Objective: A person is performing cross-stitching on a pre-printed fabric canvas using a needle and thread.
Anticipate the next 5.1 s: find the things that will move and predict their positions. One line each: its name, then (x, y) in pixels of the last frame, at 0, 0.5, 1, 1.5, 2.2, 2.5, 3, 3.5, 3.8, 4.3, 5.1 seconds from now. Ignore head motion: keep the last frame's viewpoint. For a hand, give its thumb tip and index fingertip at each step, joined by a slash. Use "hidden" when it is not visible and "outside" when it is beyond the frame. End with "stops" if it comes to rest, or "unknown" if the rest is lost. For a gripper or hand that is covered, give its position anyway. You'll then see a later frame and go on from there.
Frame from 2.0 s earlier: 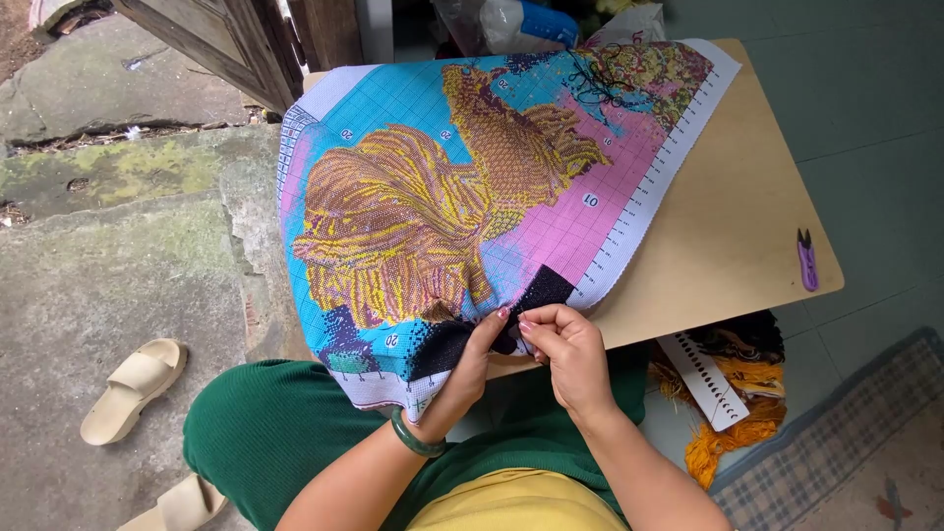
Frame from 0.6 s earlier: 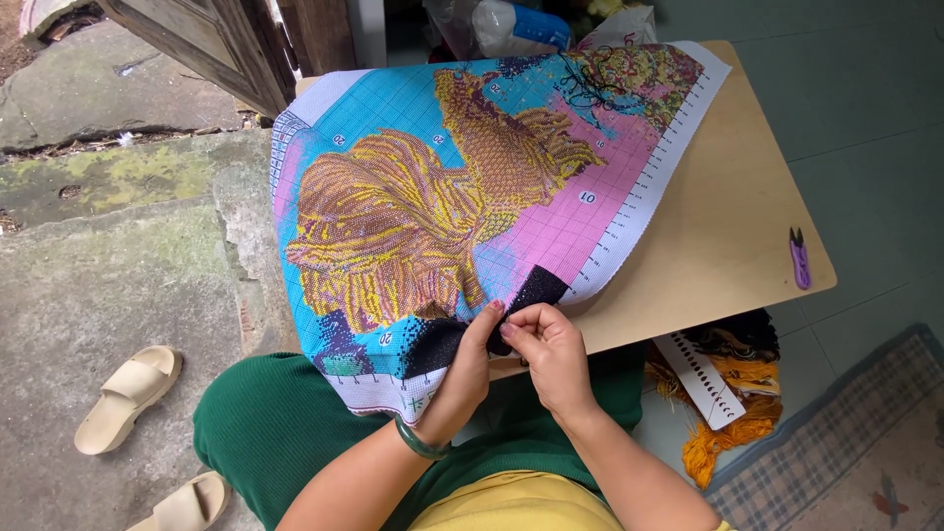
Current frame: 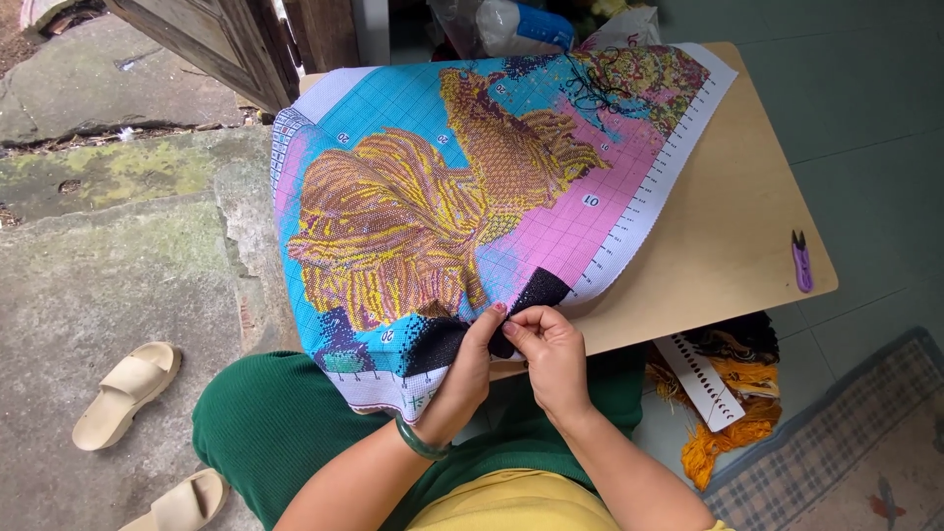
needle with black thread: (504, 323) (507, 312) (577, 324) (638, 320) (512, 375) (512, 353) (513, 325) (513, 323) (514, 321) (505, 325) (507, 325)
left hand: (506, 298)/(515, 312) (504, 297)/(515, 293) (512, 319)/(509, 311) (502, 311)/(519, 298) (497, 316)/(505, 320) (501, 315)/(505, 320) (507, 315)/(528, 322) (510, 316)/(527, 320) (510, 319)/(530, 322) (503, 301)/(515, 317) (504, 299)/(514, 318)
right hand: (504, 320)/(507, 319) (511, 316)/(517, 289) (660, 278)/(652, 275) (697, 287)/(698, 285) (521, 383)/(518, 380) (518, 368)/(516, 358) (515, 328)/(513, 321) (515, 326)/(513, 322) (515, 324)/(515, 321) (506, 320)/(506, 320) (508, 319)/(508, 323)

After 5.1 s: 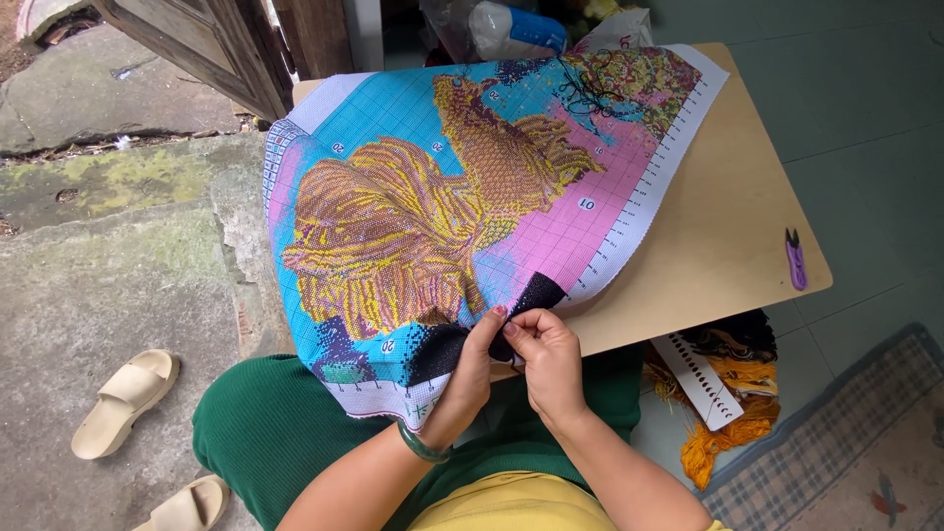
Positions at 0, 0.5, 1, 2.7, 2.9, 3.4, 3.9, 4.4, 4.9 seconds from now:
needle with black thread: (504, 326) (504, 324) (505, 324) (643, 334) (621, 344) (513, 312) (509, 320) stops
left hand: (500, 300)/(511, 319) (503, 301)/(512, 320) (504, 303)/(514, 317) (497, 313)/(506, 299) (507, 303)/(510, 309) stops
right hand: (505, 319)/(505, 324) (504, 319)/(505, 323) (508, 316)/(506, 322) (713, 290)/(698, 298) (650, 301)/(653, 286) (518, 316)/(517, 306) (510, 322)/(510, 317) stops

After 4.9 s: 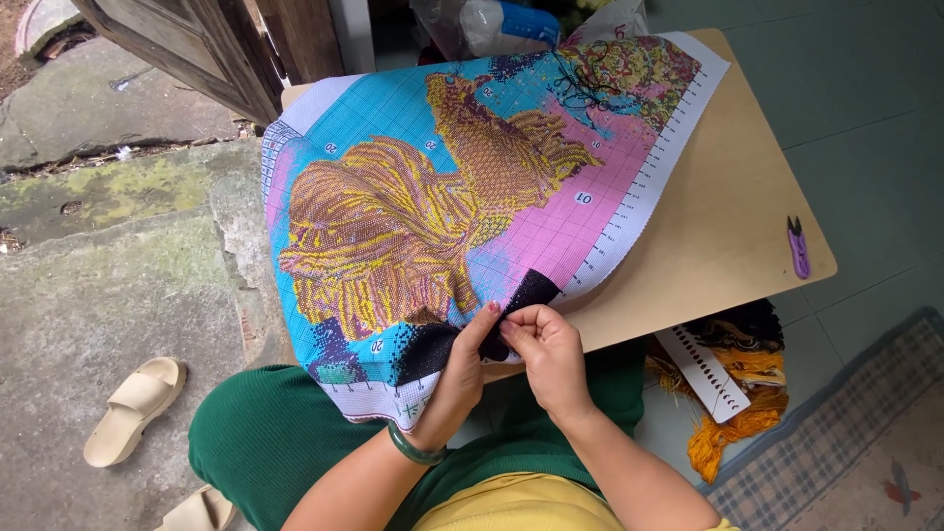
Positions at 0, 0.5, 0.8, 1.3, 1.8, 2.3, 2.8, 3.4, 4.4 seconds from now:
printed cross-stitch canvas: (460, 215) (461, 217) (459, 219) (459, 222) (454, 220) (461, 222) (460, 220) (458, 214) (462, 171)
needle with black thread: (500, 324) (500, 325) (503, 318) (570, 280) (664, 238) (663, 267) (648, 285) (570, 316) (529, 280)
left hand: (495, 300)/(511, 313) (497, 300)/(508, 316) (503, 298)/(513, 312) (508, 319)/(500, 311) (513, 357)/(497, 319) (523, 358)/(499, 312) (511, 349)/(496, 312) (477, 305)/(493, 310) (231, 292)/(197, 291)
right hand: (502, 322)/(500, 321) (503, 320)/(504, 323) (507, 314)/(519, 313) (612, 251)/(606, 264) (743, 195)/(730, 205) (758, 206)/(751, 225) (723, 228)/(715, 243) (593, 279)/(608, 311) (574, 218)/(569, 261)

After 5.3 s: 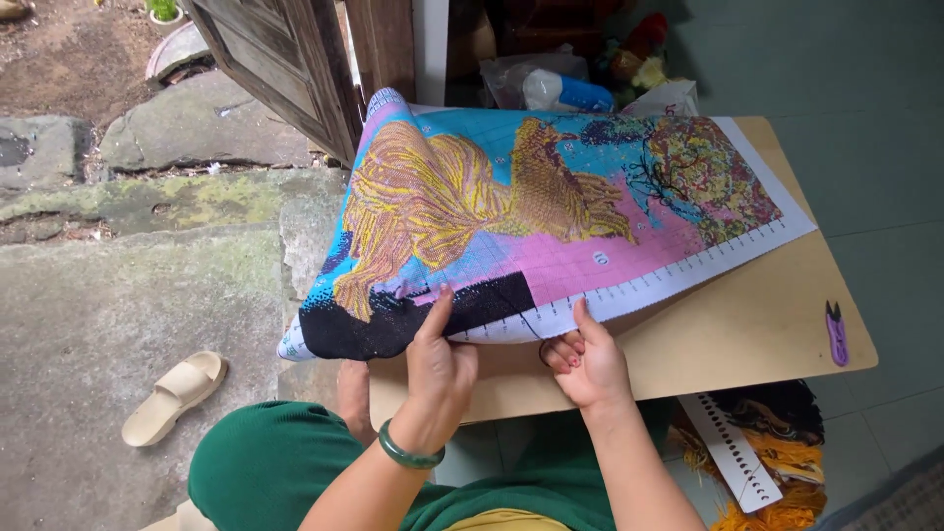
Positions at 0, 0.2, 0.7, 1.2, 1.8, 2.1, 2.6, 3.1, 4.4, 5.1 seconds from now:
printed cross-stitch canvas: (509, 218) (519, 223) (519, 226) (518, 233) (519, 234) stops
needle with black thread: (543, 348) (553, 360) (570, 392) (535, 405) (514, 405) (528, 367) (515, 355) (501, 351) (510, 345) (509, 353)
left hand: (444, 292)/(443, 281) (468, 285)/(471, 290) (488, 304)/(484, 320) (498, 321)/(494, 315) (498, 329)/(498, 322) (498, 332)/(501, 328) stops
right hand: (580, 300)/(583, 335) (584, 310)/(592, 348) (610, 381)/(614, 365) (560, 410)/(547, 405) (529, 410)/(522, 416) (542, 357)/(539, 352) (514, 350)/(513, 341) (506, 362)/(501, 346) (510, 349)/(507, 342) (509, 346)/(508, 349)

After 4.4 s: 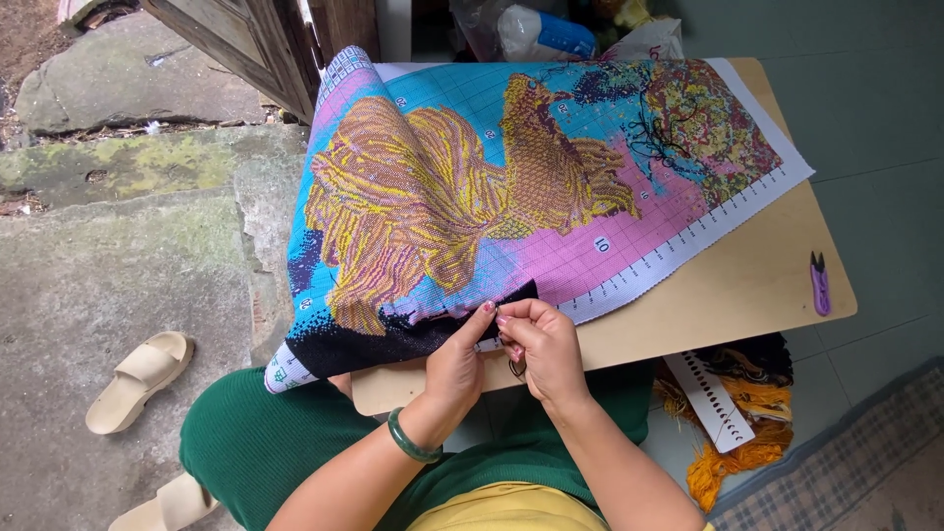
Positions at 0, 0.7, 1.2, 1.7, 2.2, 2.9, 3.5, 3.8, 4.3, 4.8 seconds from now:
needle with black thread: (499, 316) (497, 324) (491, 306) (650, 318) (529, 298) (501, 324) (499, 323) (499, 323) (499, 320) (492, 324)
left hand: (485, 306)/(491, 305) (485, 300)/(486, 302) (478, 309)/(486, 305) (486, 307)/(485, 305) (479, 300)/(490, 303) (480, 305)/(498, 314) (481, 304)/(498, 317) (483, 303)/(501, 316) (483, 306)/(501, 331) (492, 299)/(503, 322)
right hand: (498, 320)/(495, 313) (497, 317)/(495, 320) (494, 298)/(492, 293) (760, 299)/(752, 309) (561, 281)/(558, 277) (503, 324)/(502, 319) (501, 324)/(499, 318) (501, 322)/(499, 317) (500, 322)/(500, 318) (489, 321)/(493, 320)

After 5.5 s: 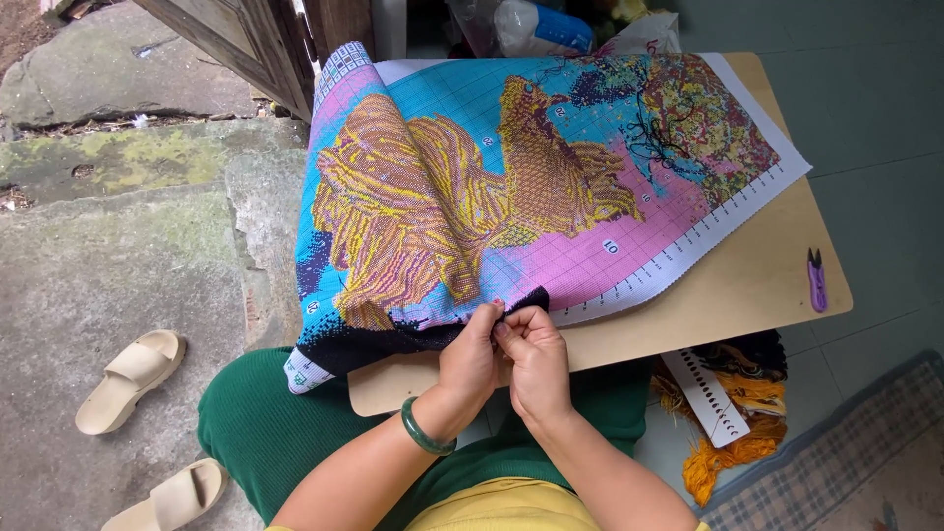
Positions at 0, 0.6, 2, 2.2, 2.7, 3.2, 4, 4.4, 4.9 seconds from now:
needle with black thread: (499, 322) (501, 320) (505, 305) (505, 303) (654, 293) (532, 298) (505, 323) stops
left hand: (496, 293)/(507, 309) (498, 292)/(509, 302) (481, 307)/(484, 296) (493, 299)/(496, 283) (485, 307)/(484, 300) (486, 308)/(490, 304) (484, 308)/(495, 303) (486, 315)/(497, 308) (486, 309)/(495, 299)
right hand: (496, 320)/(501, 321) (499, 317)/(501, 321) (548, 279)/(539, 275) (516, 294)/(515, 297) (753, 244)/(736, 261) (543, 300)/(538, 302) (506, 321)/(502, 315) stops

